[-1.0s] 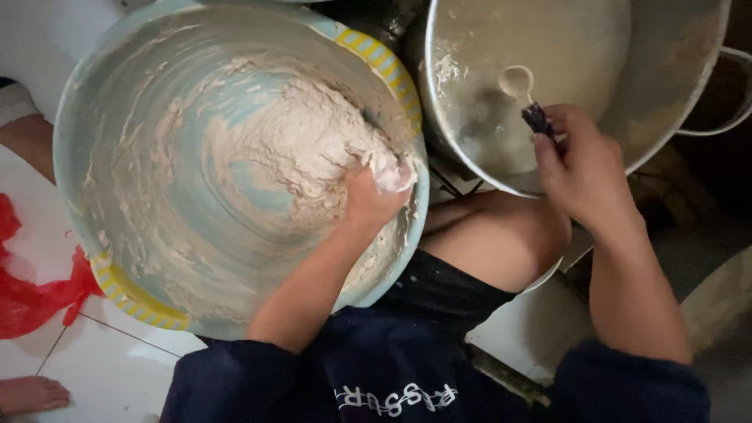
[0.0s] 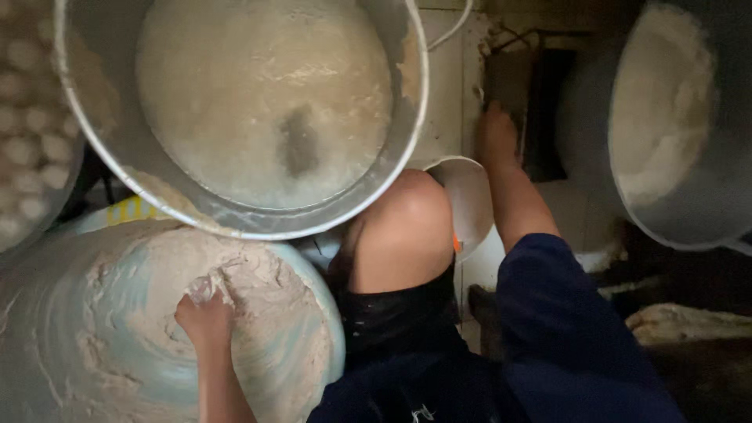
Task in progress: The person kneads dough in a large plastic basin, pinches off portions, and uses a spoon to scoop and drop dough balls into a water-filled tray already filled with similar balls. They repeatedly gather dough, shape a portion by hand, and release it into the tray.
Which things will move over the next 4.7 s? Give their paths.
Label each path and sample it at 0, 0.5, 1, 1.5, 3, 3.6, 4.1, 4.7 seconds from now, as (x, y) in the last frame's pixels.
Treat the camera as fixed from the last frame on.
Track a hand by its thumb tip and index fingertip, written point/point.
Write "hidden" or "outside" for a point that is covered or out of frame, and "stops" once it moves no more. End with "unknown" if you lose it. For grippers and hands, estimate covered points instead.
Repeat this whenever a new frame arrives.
black-handled spoon: hidden hidden (523, 43) (282, 244) (291, 242) (299, 218) (305, 159) (295, 253)
mass of pale dough: (223, 280) (230, 266) (241, 255) (181, 283) (200, 268) (198, 273) (218, 258) (203, 275)
left hand: (219, 286)/(214, 288) (171, 310)/(163, 311) (298, 277)/(288, 255) (293, 243)/(277, 249) (292, 228)/(276, 226) (296, 230)/(289, 240) (290, 227)/(273, 238) (313, 235)/(299, 232)
right hand: (489, 103)/(490, 109) (478, 109)/(490, 109) (508, 95)/(520, 72) (325, 260)/(296, 233) (325, 244)/(299, 227) (340, 222)/(305, 197) (347, 179)/(312, 150) (333, 261)/(294, 237)

